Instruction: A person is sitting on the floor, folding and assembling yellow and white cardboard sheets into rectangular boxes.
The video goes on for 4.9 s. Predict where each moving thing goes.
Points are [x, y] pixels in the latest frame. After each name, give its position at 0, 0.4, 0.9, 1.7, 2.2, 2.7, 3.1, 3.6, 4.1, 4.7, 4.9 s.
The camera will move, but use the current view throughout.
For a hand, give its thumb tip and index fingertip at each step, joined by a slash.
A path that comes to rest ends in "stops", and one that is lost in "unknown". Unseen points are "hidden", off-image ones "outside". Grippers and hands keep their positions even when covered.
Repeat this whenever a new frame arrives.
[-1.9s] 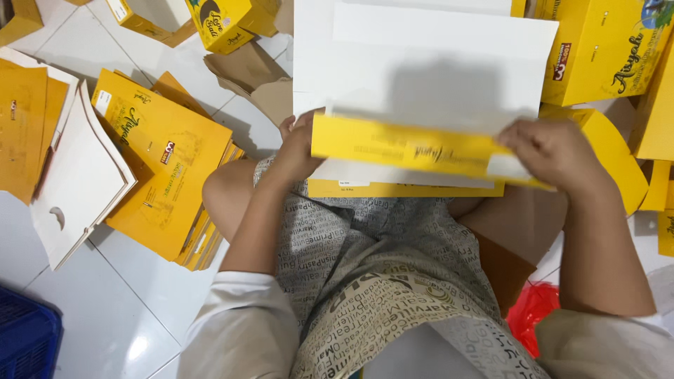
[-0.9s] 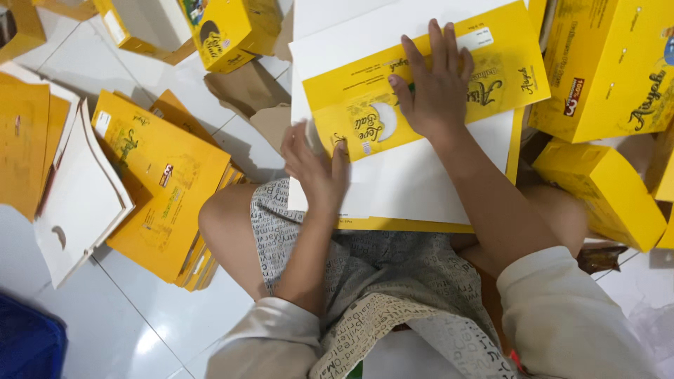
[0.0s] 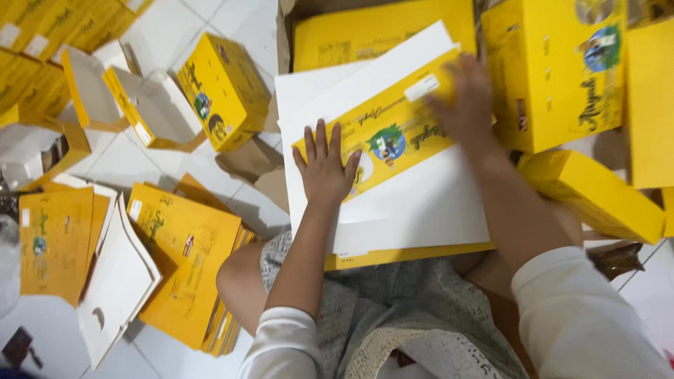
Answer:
yellow and white cardboard box blank: [381, 128] [386, 126] [388, 122] [389, 121] [390, 119] stops
left hand: [358, 156]/[337, 128] [382, 137]/[361, 115] [385, 137]/[370, 116] [385, 137]/[370, 117] [384, 137]/[370, 117] [384, 137]/[370, 118] [384, 137]/[369, 118] [384, 131]/[366, 108] [381, 118]/[357, 100] [376, 119]/[354, 103] [375, 119]/[354, 104]
right hand: [431, 97]/[448, 65] [407, 115]/[426, 85] [393, 144]/[397, 116] [393, 144]/[402, 121] [394, 144]/[403, 122] stops

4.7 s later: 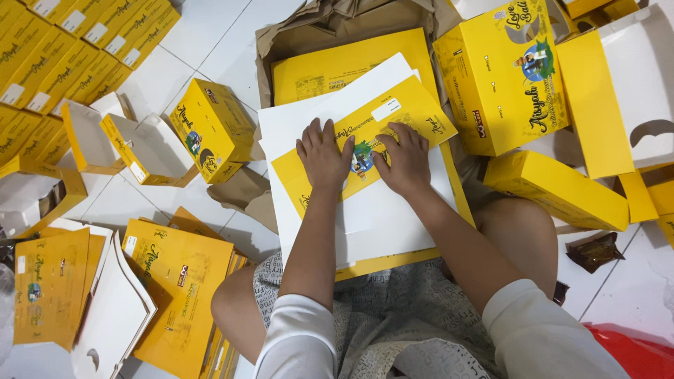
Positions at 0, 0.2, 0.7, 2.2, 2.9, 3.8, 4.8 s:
yellow and white cardboard box blank: [361, 137] [361, 138] [361, 138] [351, 131] [355, 167] [361, 181] [373, 225]
left hand: [351, 141]/[331, 129] [351, 141]/[331, 129] [352, 141]/[332, 129] [341, 137]/[321, 128] [346, 170]/[330, 158] [343, 177]/[336, 167] [346, 224]/[335, 237]
right hand: [375, 158]/[380, 144] [374, 159]/[380, 146] [373, 160]/[378, 151] [437, 190]/[452, 168] [358, 213]/[358, 186] [349, 189]/[347, 158] [434, 224]/[469, 175]

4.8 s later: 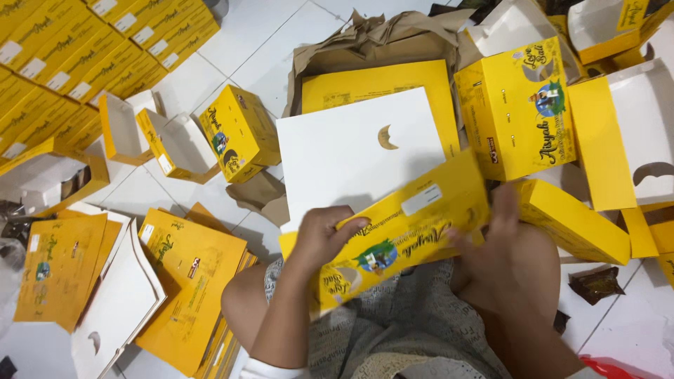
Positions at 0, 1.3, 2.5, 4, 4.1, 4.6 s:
yellow and white cardboard box blank: [392, 232] [393, 165] [389, 166] [390, 159] [390, 159] [380, 154]
left hand: [368, 228]/[355, 241] [348, 246]/[351, 250] [379, 208]/[371, 186] [381, 187]/[374, 205] [380, 187]/[372, 205] [374, 198]/[376, 194]
right hand: [448, 238]/[484, 194] [365, 242]/[370, 241] [357, 204]/[362, 183] [386, 219]/[388, 199] [372, 231]/[385, 209] [377, 206]/[371, 199]

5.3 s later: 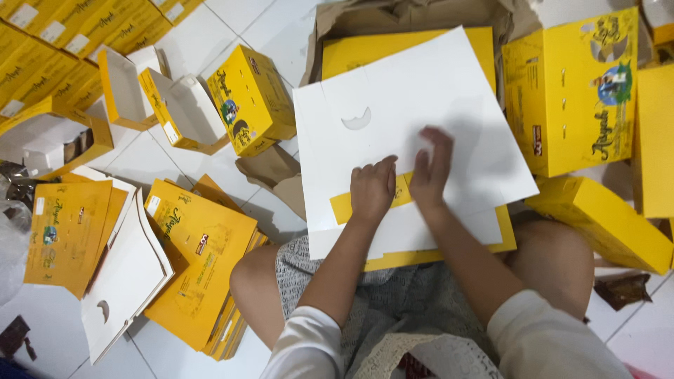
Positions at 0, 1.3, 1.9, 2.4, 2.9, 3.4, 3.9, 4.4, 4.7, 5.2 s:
yellow and white cardboard box blank: [409, 132] [418, 137] [415, 135] [412, 137] [415, 144] [409, 144] [408, 146] [397, 130] [390, 128] [400, 124]
left hand: [393, 172]/[395, 163] [404, 179]/[388, 192] [403, 180]/[388, 190] [400, 178]/[385, 190] [398, 178]/[385, 190] [390, 175]/[378, 188] [376, 183]/[374, 186] [419, 224]/[420, 201] [411, 210]/[418, 199] [415, 208]/[421, 201]
right hand: [425, 159]/[424, 139] [442, 243]/[448, 224] [415, 149]/[419, 142] [460, 152]/[458, 142] [462, 154]/[461, 141] [467, 230]/[488, 185] [481, 205]/[490, 198] [456, 162]/[453, 155] [458, 139]/[467, 122] [472, 144]/[477, 134]

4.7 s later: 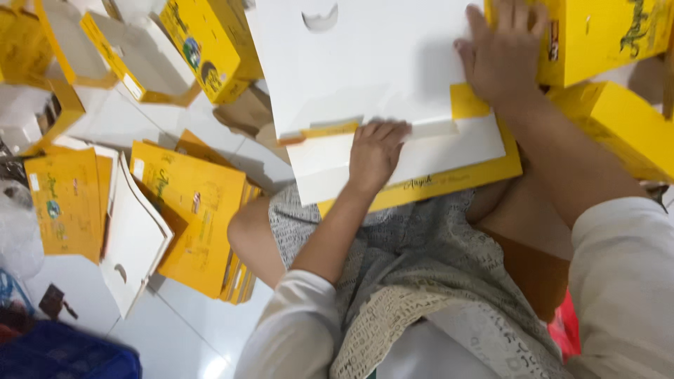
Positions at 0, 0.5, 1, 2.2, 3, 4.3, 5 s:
yellow and white cardboard box blank: [374, 47] [383, 41] [489, 57] [406, 73] [394, 73] [400, 74] [396, 59]
left hand: [404, 144]/[411, 131] [407, 142]/[412, 133] [293, 114]/[319, 107] [377, 118]/[377, 111] [377, 82]/[362, 47] [345, 115]/[347, 89] [375, 116]/[350, 79]
right hand: [455, 54]/[466, 29] [471, 58]/[477, 43] [667, 7]/outside [400, 73]/[412, 75] [375, 76]/[379, 48] [376, 120]/[369, 98] [372, 118]/[370, 92]

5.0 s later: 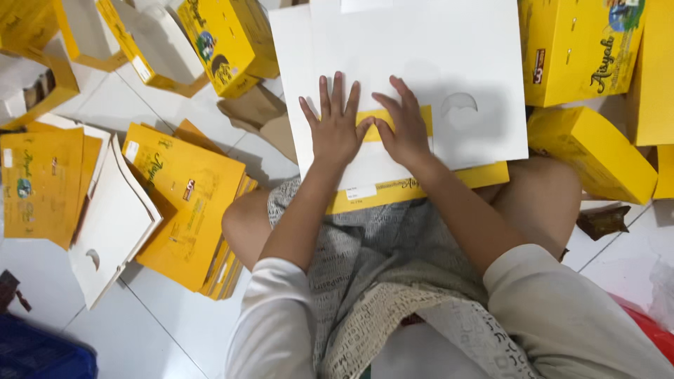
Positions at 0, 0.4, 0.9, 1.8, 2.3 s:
yellow and white cardboard box blank: [402, 76] [406, 83] [404, 88] [388, 80] [395, 62]
left hand: [378, 125]/[358, 90] [376, 114]/[370, 82] [391, 137]/[381, 120] [403, 158]/[389, 128] [416, 102]/[409, 97]
right hand: [376, 126]/[376, 103] [376, 135]/[384, 111] [438, 191]/[458, 154] [431, 133]/[448, 133] [424, 110]/[437, 112]

